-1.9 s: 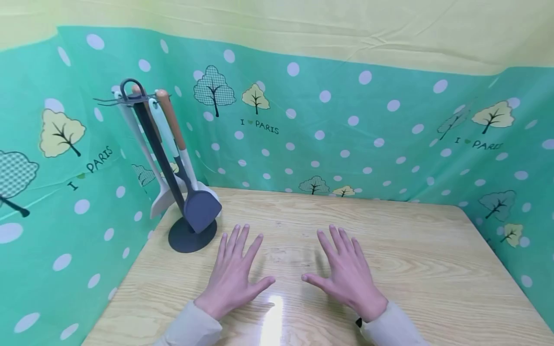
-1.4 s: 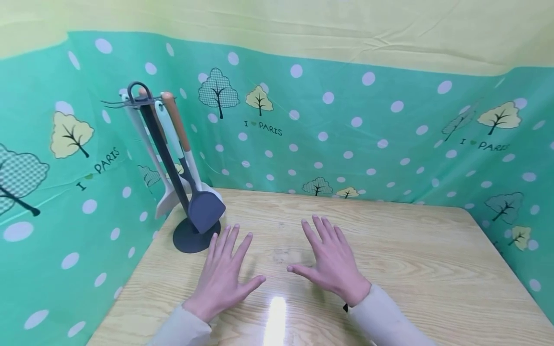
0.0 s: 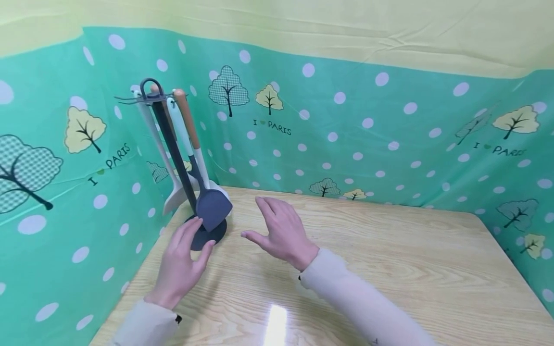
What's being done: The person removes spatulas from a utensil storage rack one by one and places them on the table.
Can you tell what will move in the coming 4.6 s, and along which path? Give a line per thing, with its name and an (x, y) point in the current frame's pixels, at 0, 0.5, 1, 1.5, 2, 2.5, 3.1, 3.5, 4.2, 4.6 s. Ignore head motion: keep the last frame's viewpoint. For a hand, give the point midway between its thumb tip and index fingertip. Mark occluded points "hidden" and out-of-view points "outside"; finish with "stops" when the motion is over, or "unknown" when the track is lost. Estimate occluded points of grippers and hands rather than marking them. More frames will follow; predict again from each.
left hand: (202, 233) (187, 219) (184, 214) (185, 208) (186, 207) (188, 207) stops
right hand: (246, 217) (220, 214) (203, 202) (198, 189) (192, 184) (191, 181) (189, 183) (190, 183) stops

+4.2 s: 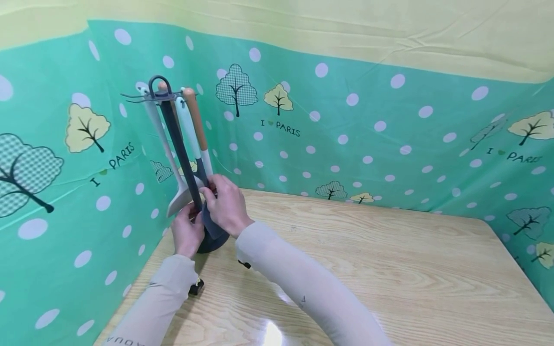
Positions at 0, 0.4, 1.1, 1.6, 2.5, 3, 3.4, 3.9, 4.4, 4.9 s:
black utensil rack: (188, 175) (188, 175) (190, 176) (194, 177) (198, 179) (202, 180) (204, 181) (207, 182) (211, 183) (215, 184)
dark spatula with mint handle: (201, 168) (202, 168) (204, 169) (207, 171) (215, 173) (218, 175) (221, 176) (224, 177) (228, 178) (233, 179)
white spatula with wooden handle: (205, 154) (205, 154) (208, 155) (212, 157) (218, 160) (221, 161) (223, 162) (227, 163) (231, 164) (236, 166)
left hand: (195, 208) (196, 208) (198, 211) (200, 213) (207, 215) (209, 217) (211, 218) (214, 219) (217, 220) (221, 221)
right hand: (197, 187) (199, 188) (201, 189) (204, 191) (212, 194) (214, 197) (218, 197) (221, 199) (225, 200) (228, 201)

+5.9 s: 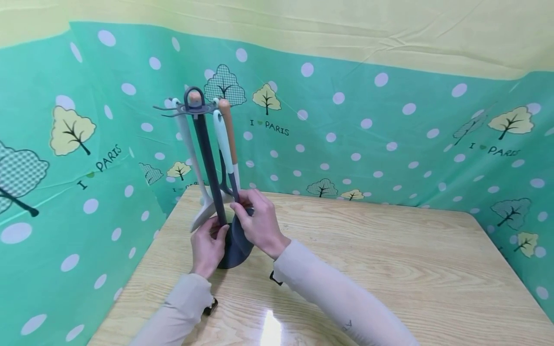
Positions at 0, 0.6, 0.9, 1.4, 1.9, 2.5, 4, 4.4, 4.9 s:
black utensil rack: (214, 185) (220, 187) (222, 187) (226, 188) (229, 188) stops
dark spatula with mint handle: (233, 180) (238, 181) (240, 182) (244, 182) (248, 182) (251, 183) (255, 180) (260, 181) (272, 192)
white spatula with wooden handle: (236, 168) (241, 170) (244, 170) (249, 172) (253, 172) stops
left hand: (222, 223) (226, 225) (229, 224) (232, 225) (235, 225) stops
right hand: (228, 202) (233, 204) (235, 205) (239, 206) (243, 206) (246, 207) (248, 201) (252, 202) (265, 213)

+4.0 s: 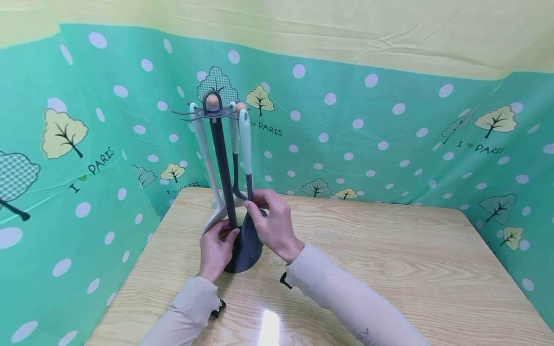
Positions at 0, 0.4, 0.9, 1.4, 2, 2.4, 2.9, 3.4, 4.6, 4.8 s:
dark spatula with mint handle: (249, 181) (254, 182) (267, 192) (284, 200) (313, 208) (334, 211) (356, 215) (379, 218) (419, 230) (426, 230)
right hand: (242, 201) (247, 203) (260, 213) (276, 219) (306, 226) (326, 229) (346, 234) (371, 237) (416, 246) (422, 246)

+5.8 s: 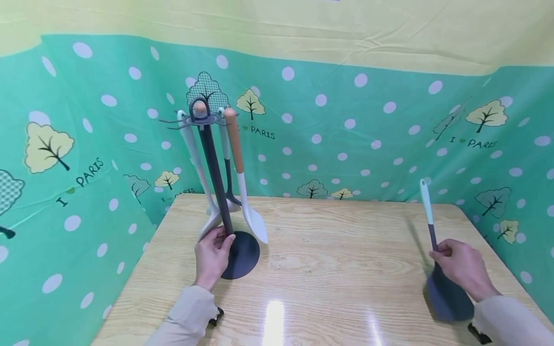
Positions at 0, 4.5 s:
dark spatula with mint handle: (434, 240) (420, 260)
right hand: (434, 256) (424, 267)

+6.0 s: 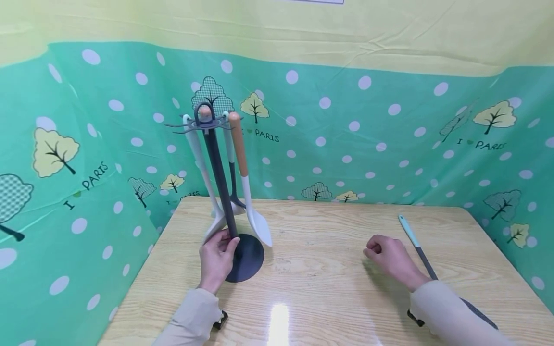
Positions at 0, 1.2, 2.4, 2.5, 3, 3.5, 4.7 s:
right hand: (365, 253) (316, 249) (266, 228) (263, 224) (246, 203) (240, 201) (243, 212)

